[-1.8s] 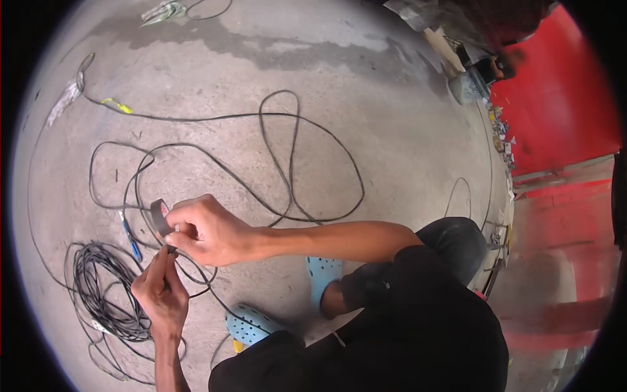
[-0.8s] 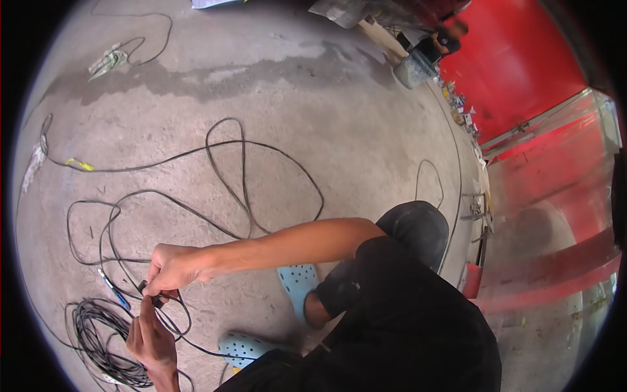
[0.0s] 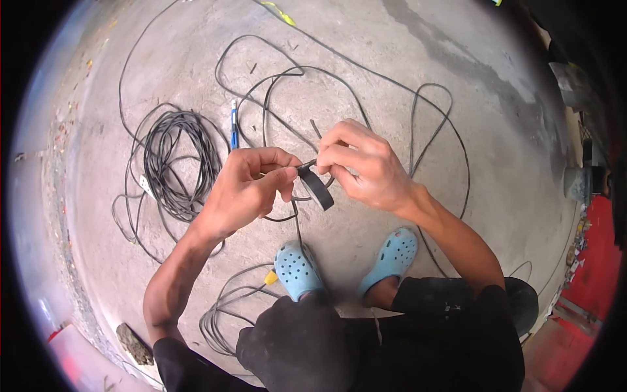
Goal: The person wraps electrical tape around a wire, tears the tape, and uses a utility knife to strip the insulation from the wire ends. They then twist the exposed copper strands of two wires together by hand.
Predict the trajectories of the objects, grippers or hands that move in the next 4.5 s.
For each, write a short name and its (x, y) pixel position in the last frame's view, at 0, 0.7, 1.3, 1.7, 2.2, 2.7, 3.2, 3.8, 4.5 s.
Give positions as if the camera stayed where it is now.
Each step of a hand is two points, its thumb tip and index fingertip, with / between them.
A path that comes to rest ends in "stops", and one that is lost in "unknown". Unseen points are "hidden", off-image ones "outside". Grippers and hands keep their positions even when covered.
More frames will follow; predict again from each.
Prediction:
black electrical tape roll: (316, 189) (310, 161) (309, 129) (307, 136) (298, 156) (273, 166) (287, 200) (292, 193) (298, 149)
long black wire: (307, 165) (297, 164) (301, 160) (302, 171) (311, 183) (277, 168) (278, 174) (294, 177) (286, 181)
left hand: (293, 171)/(298, 174) (290, 169)/(299, 179) (290, 165)/(296, 175) (288, 179)/(290, 174) (280, 185)/(293, 174) (259, 175)/(261, 170) (265, 183)/(269, 187) (273, 186)/(280, 193) (278, 189)/(270, 186)
right hand: (331, 163)/(329, 166) (324, 175)/(311, 165) (305, 153)/(316, 147) (301, 155)/(309, 159) (299, 167)/(306, 180) (295, 176)/(290, 166) (294, 176)/(297, 169) (301, 195)/(289, 194) (292, 167)/(296, 168)

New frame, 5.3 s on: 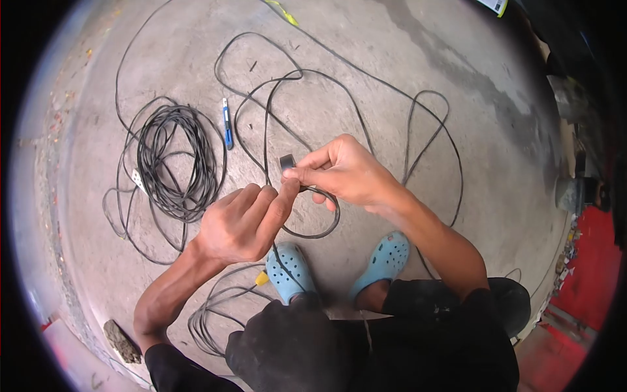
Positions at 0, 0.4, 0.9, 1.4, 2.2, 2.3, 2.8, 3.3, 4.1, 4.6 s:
black electrical tape roll: (288, 165) (281, 187) (293, 199) (295, 160) (287, 149) (287, 152) (287, 160) (288, 156) (289, 149) (301, 150)
long black wire: (305, 188) (285, 174) (284, 170) (287, 189) (276, 186) (273, 188) (284, 197) (273, 196) (287, 187) (308, 184)
left hand: (265, 200)/(286, 182) (265, 186)/(268, 176) (268, 178)/(273, 191) (279, 184)/(283, 200) (265, 197)/(269, 182) (264, 198)/(265, 187) (266, 210)/(270, 198) (263, 212)/(262, 193) (273, 192)/(274, 191) (272, 184)/(291, 167)
right hand: (285, 172)/(290, 186) (307, 175)/(309, 166) (307, 194)/(302, 192) (295, 188)/(286, 177) (285, 177)/(275, 165) (284, 178)/(274, 169) (288, 188)/(280, 179) (295, 181)/(283, 170) (300, 181)/(307, 172) (304, 172)/(309, 183)

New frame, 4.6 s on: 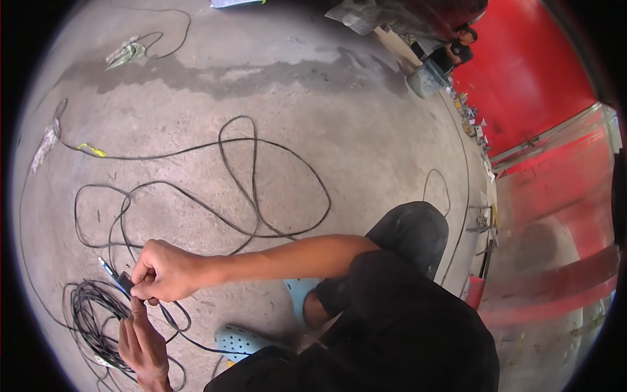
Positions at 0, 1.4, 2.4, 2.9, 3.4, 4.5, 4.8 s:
black electrical tape roll: (126, 283) (136, 300) (125, 289) (121, 293) (130, 307) (155, 329) (155, 333)
long black wire: (149, 299) (134, 312) (140, 314) (146, 316) (151, 321) (143, 323) (142, 325)
left hand: (136, 313)/(130, 298) (127, 306)/(137, 318) (143, 321)/(141, 319) (145, 324)/(141, 324) (149, 326)/(139, 324) (143, 326)/(149, 329) (141, 328)/(148, 333)
right hand: (138, 295)/(148, 298) (150, 313)/(140, 311) (136, 310)/(131, 301) (130, 307)/(134, 304) (137, 316)/(150, 320) (146, 318)/(139, 316) (148, 320)/(140, 319)

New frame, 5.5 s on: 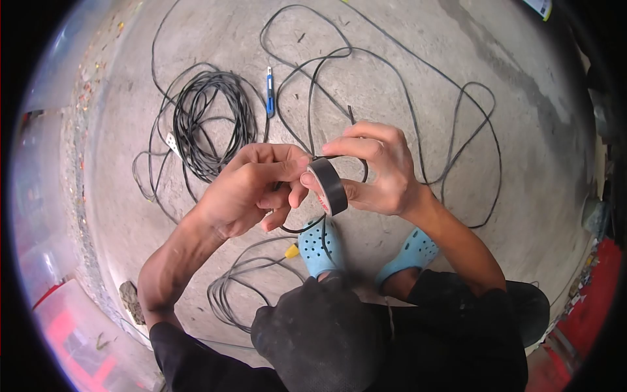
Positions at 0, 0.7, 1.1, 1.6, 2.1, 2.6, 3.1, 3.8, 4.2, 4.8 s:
black electrical tape roll: (327, 186) (333, 140) (339, 141) (331, 131) (318, 144) (321, 199) (318, 196) (321, 150) (323, 141) (319, 148)
long black wire: (317, 158) (321, 171) (331, 178) (325, 178) (328, 184) (306, 173) (307, 165) (313, 188) (317, 192) (321, 189)
left hand: (298, 163)/(304, 175) (317, 173)/(321, 177) (326, 182)/(324, 196) (310, 192)/(316, 176) (307, 184)/(314, 164) (299, 180)/(298, 174) (289, 164)/(303, 180) (308, 188)/(308, 203) (310, 204)/(309, 191) (298, 191)/(297, 176)
right hand: (330, 180)/(322, 175) (324, 172)/(321, 157) (332, 171)/(329, 159) (325, 158)/(321, 157) (317, 161)/(323, 180) (333, 172)/(332, 171) (327, 186)/(321, 186) (314, 184)/(326, 177) (322, 171)/(324, 168) (315, 170)/(326, 183)

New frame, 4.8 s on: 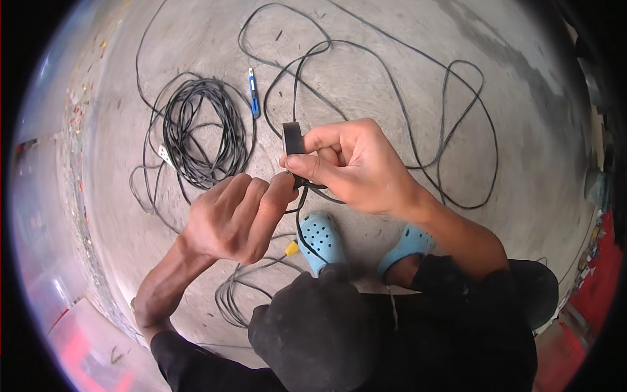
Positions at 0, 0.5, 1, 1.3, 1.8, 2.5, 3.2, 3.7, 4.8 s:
black electrical tape roll: (293, 142) (291, 158) (297, 159) (304, 176) (305, 175) (301, 191) (324, 152) (314, 130) (295, 147)
long black wire: (300, 182) (301, 191) (314, 185) (302, 169) (290, 150) (305, 156) (299, 175) (299, 185) (314, 185)
left hand: (279, 187)/(275, 172) (282, 191)/(277, 177) (284, 183)/(300, 166) (288, 180)/(292, 170) (274, 151)/(284, 163) (287, 156)/(291, 169) (288, 170)/(297, 191) (294, 196)/(290, 196) (282, 187)/(299, 170)
right hand: (291, 164)/(306, 176) (287, 172)/(291, 190) (303, 170)/(306, 167) (312, 151)/(304, 136) (323, 165)/(310, 166) (314, 168)/(306, 182) (305, 173)/(316, 175) (301, 165)/(316, 161) (293, 160)/(303, 162)

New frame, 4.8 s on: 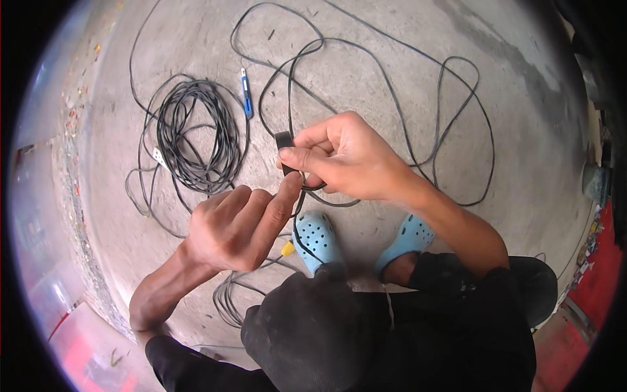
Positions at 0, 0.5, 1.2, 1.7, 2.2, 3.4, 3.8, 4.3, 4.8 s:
black electrical tape roll: (285, 149) (289, 214) (281, 194) (286, 199) (281, 205) (294, 124) (279, 141) (283, 153) (301, 162)
long black wire: (305, 187) (288, 176) (278, 156) (286, 160) (281, 169) (286, 181) (289, 184) (292, 177) (306, 171)
left hand: (272, 190)/(288, 173) (281, 182)/(281, 183) (260, 157)/(269, 174) (265, 159)/(270, 180) (268, 164)/(275, 183) (278, 194)/(277, 190) (270, 198)/(271, 179) (281, 178)/(275, 162) (290, 172)/(297, 164)
right hand: (283, 162)/(294, 163) (288, 162)/(291, 151) (299, 180)/(288, 188) (298, 179)/(287, 197) (298, 189)/(280, 191) (285, 152)/(312, 166) (276, 156)/(304, 177) (277, 158)/(284, 182) (288, 142)/(298, 159)

